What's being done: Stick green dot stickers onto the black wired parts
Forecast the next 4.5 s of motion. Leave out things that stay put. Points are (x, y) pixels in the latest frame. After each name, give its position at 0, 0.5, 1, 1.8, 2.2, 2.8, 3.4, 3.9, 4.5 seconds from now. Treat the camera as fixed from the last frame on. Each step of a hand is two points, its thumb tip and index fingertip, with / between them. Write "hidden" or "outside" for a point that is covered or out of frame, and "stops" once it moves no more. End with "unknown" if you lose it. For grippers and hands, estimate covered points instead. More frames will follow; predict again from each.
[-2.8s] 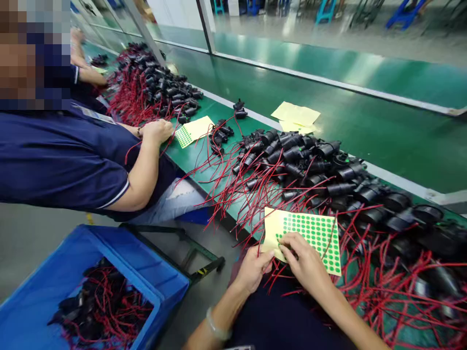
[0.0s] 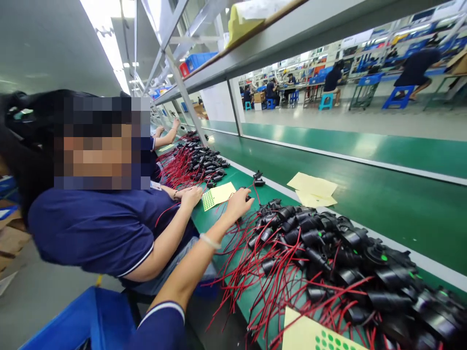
black cylindrical wired part: (259, 183) (262, 179) (288, 272) outside outside outside outside outside (275, 230)
left hand: (251, 200)/(251, 195) (262, 182)/(262, 178) (284, 282)/(285, 256) outside outside outside outside outside (279, 235)/(275, 224)

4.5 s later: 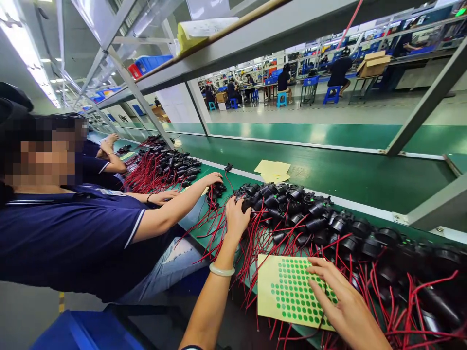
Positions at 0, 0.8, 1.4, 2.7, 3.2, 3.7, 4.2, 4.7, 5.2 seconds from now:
yellow sheet of green dot stickers: (296, 291) (299, 286) (303, 297) (295, 292) stops
black cylindrical wired part: hidden (219, 190) (219, 190) (218, 187) (218, 188) (221, 170) (260, 239) (259, 256) (255, 260)
left hand: (248, 207)/(244, 200) (260, 300)/(259, 312) (274, 316)/(276, 310) (220, 181)/(217, 179) (215, 175)/(212, 173) (229, 172)/(220, 164) (267, 241)/(257, 234) (269, 255)/(258, 251) (266, 258)/(257, 255)
right hand: (312, 281)/(307, 270) (281, 283)/(278, 285) (279, 298)/(275, 295) unknown

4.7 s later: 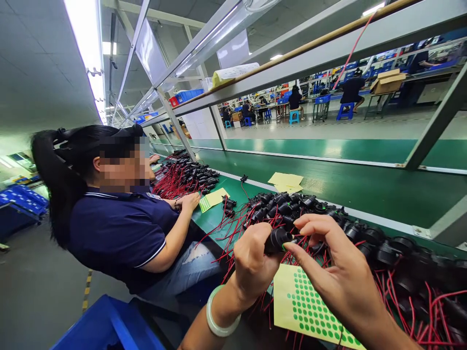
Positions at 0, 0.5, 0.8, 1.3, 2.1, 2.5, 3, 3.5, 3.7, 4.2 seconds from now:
black cylindrical wired part: (276, 241) (272, 244) (276, 244) (282, 246) (286, 247) (285, 246) (283, 245) (284, 247) (286, 249) (284, 253)
green dot sticker: (285, 246) (288, 248) (289, 249) (297, 249) (301, 252) (298, 250) (294, 248) (294, 250) stops
left hand: (284, 240)/(276, 232) (282, 241)/(275, 236) (285, 244)/(278, 239) (293, 245)/(284, 240) (288, 245)/(286, 240) (292, 244)/(285, 240) (289, 242)/(283, 239) (289, 244)/(286, 242) (291, 247)/(288, 246) (291, 252)/(288, 248)
right hand: (293, 241)/(298, 240) (296, 263)/(282, 249) (297, 257)/(291, 251) (304, 254)/(303, 251) (305, 249)/(306, 256) (306, 252)/(304, 259) (303, 251)/(300, 250) (303, 257)/(296, 254) (301, 253)/(300, 251) (299, 256)/(300, 240)

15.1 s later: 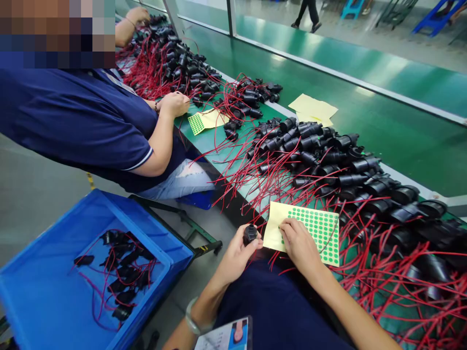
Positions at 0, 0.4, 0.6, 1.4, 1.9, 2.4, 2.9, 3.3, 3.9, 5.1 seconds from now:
black cylindrical wired part: (250, 235) (252, 241) (253, 242) (264, 244) (267, 244) (267, 243) (267, 249) (268, 249) (271, 247) (278, 253)
left hand: (260, 240)/(259, 231) (263, 248)/(259, 234) (262, 251)/(258, 235) (270, 251)/(269, 233) (271, 252)/(272, 232) (274, 253)/(272, 232) (275, 261)/(276, 238) (276, 257)/(273, 238) (266, 252)/(270, 237) (276, 262)/(282, 241)
right hand: (283, 230)/(277, 230) (282, 228)/(278, 231) (282, 227)/(279, 231) (284, 254)/(279, 255) (283, 250)/(278, 248) (284, 254)/(278, 249) (281, 257)/(275, 253) (291, 260)/(286, 257) (286, 259)/(284, 253) (279, 252)/(286, 251)

